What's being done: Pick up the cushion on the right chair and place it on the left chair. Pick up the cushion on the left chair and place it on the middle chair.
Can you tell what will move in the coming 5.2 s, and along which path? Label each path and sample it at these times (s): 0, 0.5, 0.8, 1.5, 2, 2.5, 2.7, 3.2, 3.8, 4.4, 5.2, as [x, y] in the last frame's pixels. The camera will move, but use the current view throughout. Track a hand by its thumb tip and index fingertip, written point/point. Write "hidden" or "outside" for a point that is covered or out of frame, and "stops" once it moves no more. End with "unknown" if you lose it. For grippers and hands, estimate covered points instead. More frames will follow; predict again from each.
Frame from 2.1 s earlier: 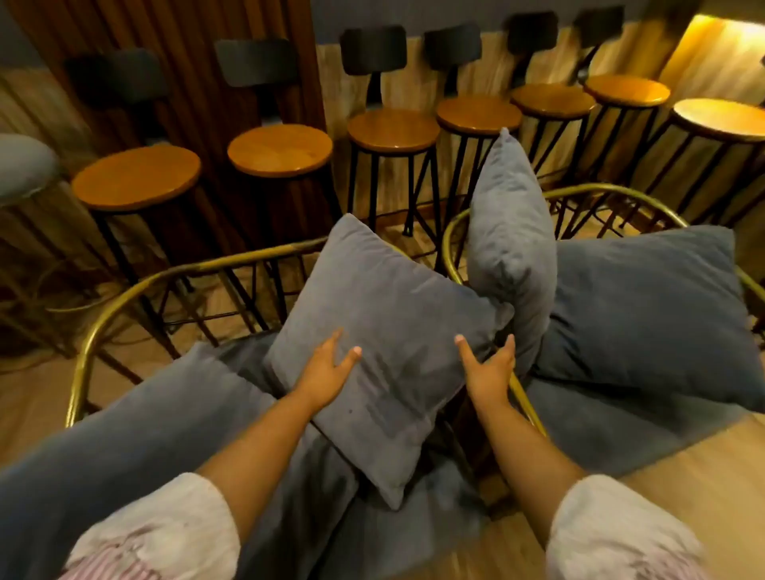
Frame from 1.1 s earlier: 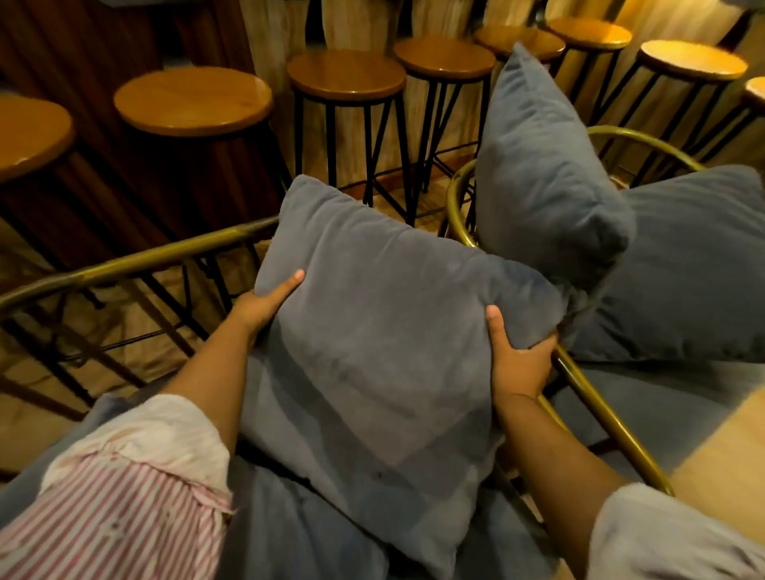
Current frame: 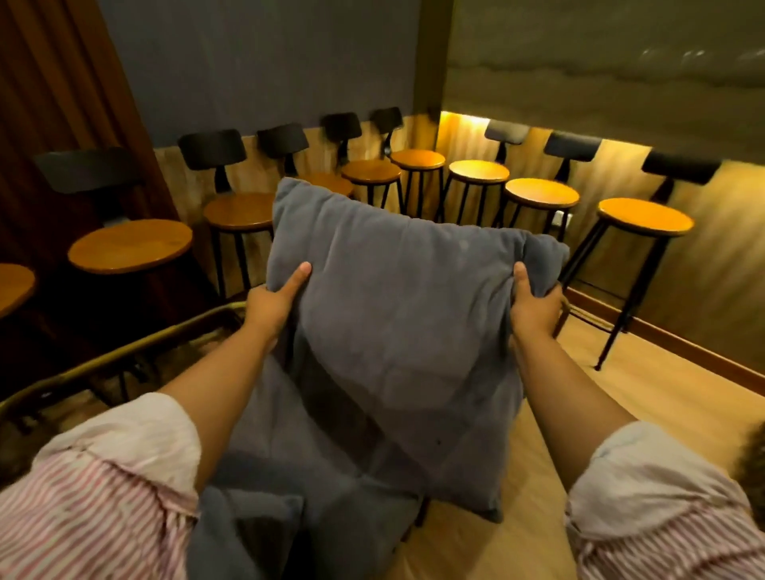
gray velvet cushion: [400, 341] [562, 316] [548, 292] [475, 272] [484, 268] [507, 261] stops
gray velvet cushion: [239, 538] [239, 538] [239, 538] [239, 538] [239, 538] [239, 538] [239, 538] [239, 538] outside outside [254, 530]
left hand: [306, 261]/[289, 277] [477, 244]/[443, 255] [473, 232]/[437, 232] [448, 250]/[422, 244] [455, 252]/[432, 248] [485, 293]/[452, 290] [458, 333]/[417, 337] [236, 574]/outside outside outside [159, 545]/[107, 560]
right hand: [527, 263]/[549, 279] [668, 233]/[675, 246] [625, 219]/[632, 231] [485, 232]/[503, 228] [495, 242]/[497, 231] [489, 273]/[477, 267] [462, 306]/[444, 299] [280, 433]/[265, 429] [150, 495]/[172, 494] [161, 485]/[183, 491] [290, 448]/[303, 448]

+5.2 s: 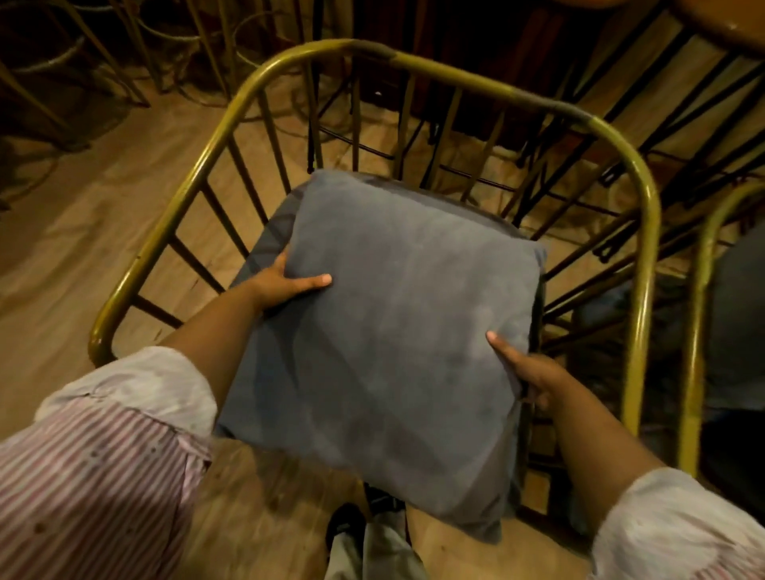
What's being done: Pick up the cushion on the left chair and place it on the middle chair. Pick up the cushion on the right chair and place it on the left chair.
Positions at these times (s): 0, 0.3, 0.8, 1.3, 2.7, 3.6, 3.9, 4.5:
gray velvet cushion: outside outside outside outside outside outside outside [608, 240]
gray velvet cushion: [388, 341] [396, 347] [403, 306] stops
left hand: [329, 280]/[301, 245] [351, 325]/[312, 268] [402, 367]/[378, 302] outside outside unknown
right hand: [483, 340]/[489, 349] [472, 353]/[491, 369] [517, 357]/[514, 391] outside outside unknown

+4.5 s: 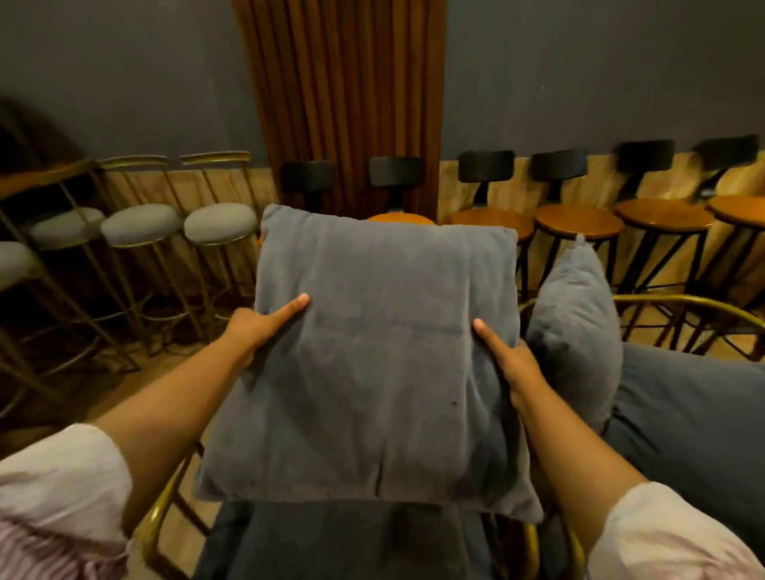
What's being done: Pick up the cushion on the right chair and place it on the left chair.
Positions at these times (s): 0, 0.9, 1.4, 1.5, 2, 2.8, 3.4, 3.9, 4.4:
gray velvet cushion: [380, 359] [377, 278] [370, 317] stops
gray velvet cushion: [576, 335] [576, 335] [576, 335] [576, 335] [576, 335] [576, 335] [578, 348] [551, 350] [539, 357]
left hand: [305, 291]/[262, 304] [323, 272]/[296, 282] [325, 315]/[297, 325] [324, 315]/[297, 324] [361, 319]/[347, 319] [653, 441]/[612, 401] [622, 346]/[545, 322] [583, 305]/[504, 329] [538, 336]/[490, 349]
right hand: [473, 321]/[491, 322] [422, 267]/[447, 272] [411, 317]/[437, 320] [413, 319]/[436, 321] [422, 323]/[439, 322] [752, 478]/outside [756, 350]/[752, 345] [627, 288]/[627, 293] [568, 264]/[569, 257]

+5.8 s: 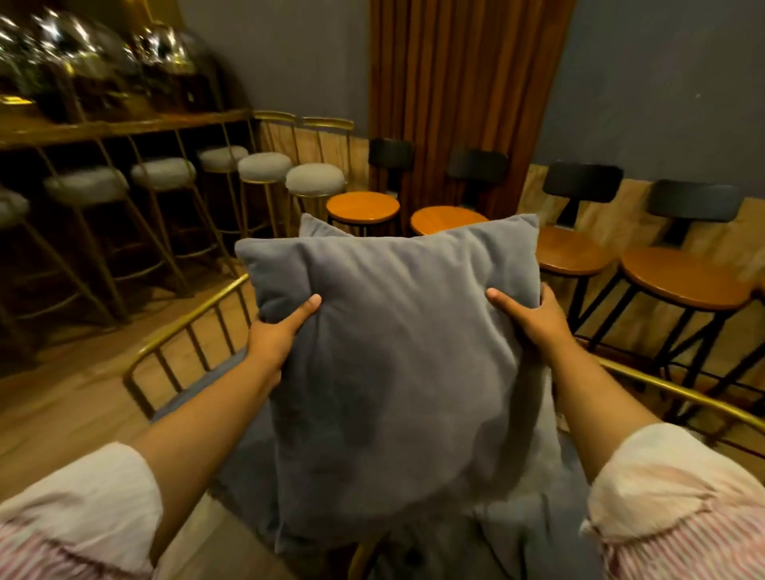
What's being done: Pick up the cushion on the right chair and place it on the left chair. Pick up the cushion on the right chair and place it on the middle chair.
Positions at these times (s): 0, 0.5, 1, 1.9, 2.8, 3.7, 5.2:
gray velvet cushion: [406, 377] [250, 372] [261, 354] [266, 350] hidden hidden [261, 350]
gray velvet cushion: [544, 538] [544, 538] [544, 538] [544, 538] outside outside outside
left hand: [319, 290]/[281, 296] [145, 284]/[128, 296] [201, 275]/[191, 291] [310, 344]/[286, 317] [580, 487]/[555, 464] [554, 486]/[530, 464] [346, 391]/[336, 366]
right hand: [490, 288]/[524, 274] [336, 295]/[377, 282] [318, 284]/[353, 285] [349, 382]/[369, 371] outside outside [412, 416]/[425, 416]

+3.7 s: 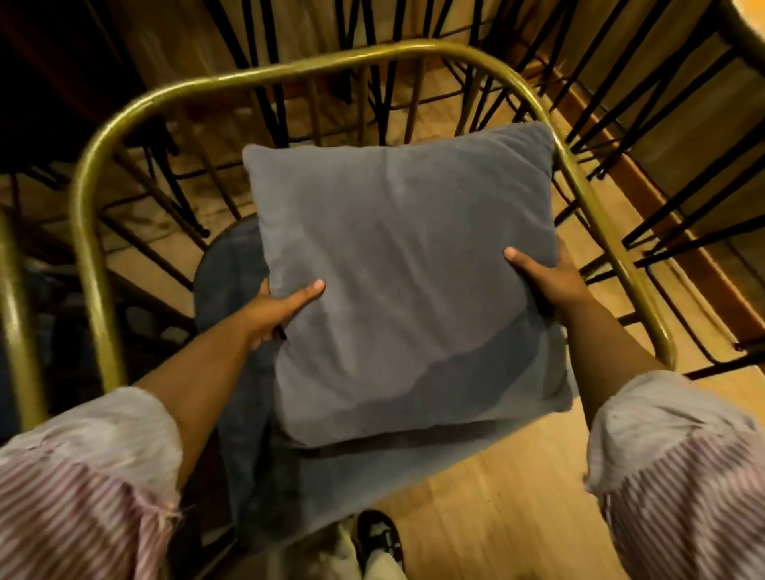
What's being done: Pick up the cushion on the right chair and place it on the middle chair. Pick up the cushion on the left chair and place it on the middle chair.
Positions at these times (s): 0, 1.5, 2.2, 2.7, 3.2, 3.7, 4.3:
gray velvet cushion: hidden hidden outside hidden hidden [90, 192] outside
gray velvet cushion: [412, 285] [407, 334] stops
left hand: [321, 279]/[289, 271] outside outside unknown
right hand: [508, 249]/[539, 229] outside/[21, 409] outside outside outside outside/[456, 8] outside

